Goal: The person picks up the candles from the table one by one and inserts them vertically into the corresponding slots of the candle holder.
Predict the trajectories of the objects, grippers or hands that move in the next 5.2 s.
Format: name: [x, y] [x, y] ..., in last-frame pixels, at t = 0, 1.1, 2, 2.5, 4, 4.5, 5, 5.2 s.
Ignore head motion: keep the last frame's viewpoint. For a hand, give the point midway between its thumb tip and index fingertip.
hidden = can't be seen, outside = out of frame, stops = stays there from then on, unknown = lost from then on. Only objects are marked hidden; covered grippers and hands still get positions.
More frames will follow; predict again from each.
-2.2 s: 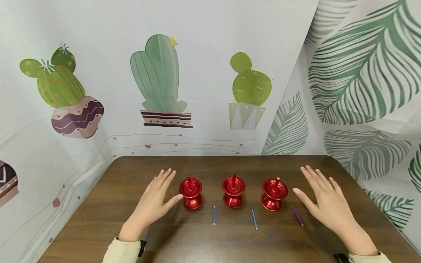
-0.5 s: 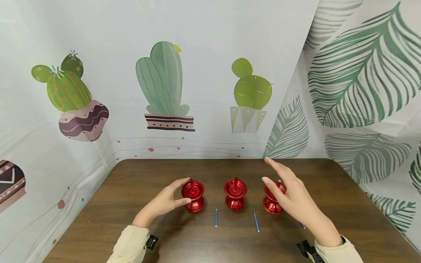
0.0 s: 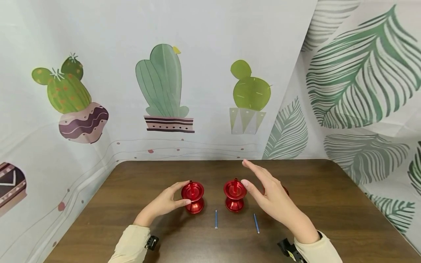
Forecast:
blue candle: [216, 219] [216, 219] [216, 219] [216, 219] [207, 220] [207, 211] [203, 196] [200, 189]
right hand: [244, 173] [211, 195] [213, 216] [215, 221] [213, 221] [214, 215] [206, 200] [203, 193]

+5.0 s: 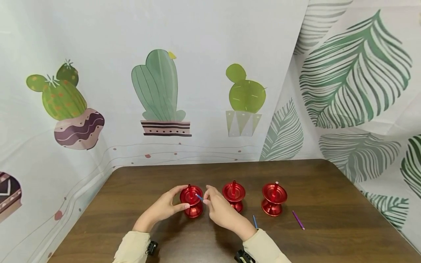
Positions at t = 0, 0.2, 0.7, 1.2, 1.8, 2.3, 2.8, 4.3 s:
blue candle: [201, 199] [198, 192] [189, 176] [187, 178] [189, 181] stops
left hand: [190, 197] [189, 197] [189, 197] [189, 197] [189, 197] [189, 197] [188, 193] [226, 185]
right hand: [205, 203] [201, 196] [191, 181] [189, 182] [190, 184] [189, 184] [194, 183] [242, 187]

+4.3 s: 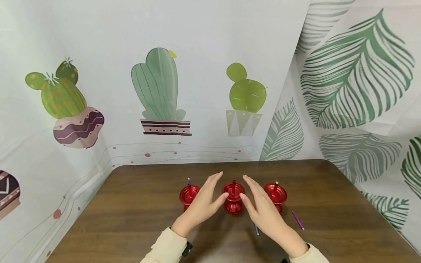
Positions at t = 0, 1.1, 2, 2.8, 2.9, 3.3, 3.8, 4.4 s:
blue candle: [257, 229] [257, 229] [250, 221] [248, 230] [248, 229] [246, 209] [236, 177] [234, 176]
left hand: [226, 185] [234, 192] unknown
right hand: [242, 187] [249, 220] [250, 231] [252, 233] [252, 231] [251, 213] [238, 180] [234, 178]

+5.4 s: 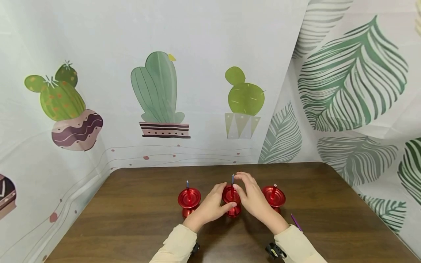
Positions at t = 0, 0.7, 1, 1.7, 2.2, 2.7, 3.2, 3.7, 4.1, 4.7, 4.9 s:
purple candle: [297, 222] [297, 222] [297, 222] [297, 222] [297, 222] [297, 222] [290, 223] [292, 211] [292, 193] [282, 178] [279, 177]
left hand: [232, 194] [246, 197] [261, 196] [272, 194] stops
right hand: [235, 183] [254, 187] [277, 186] [295, 197] [294, 209] [294, 222] [296, 227] [298, 215] [295, 198] [282, 180] [279, 180]

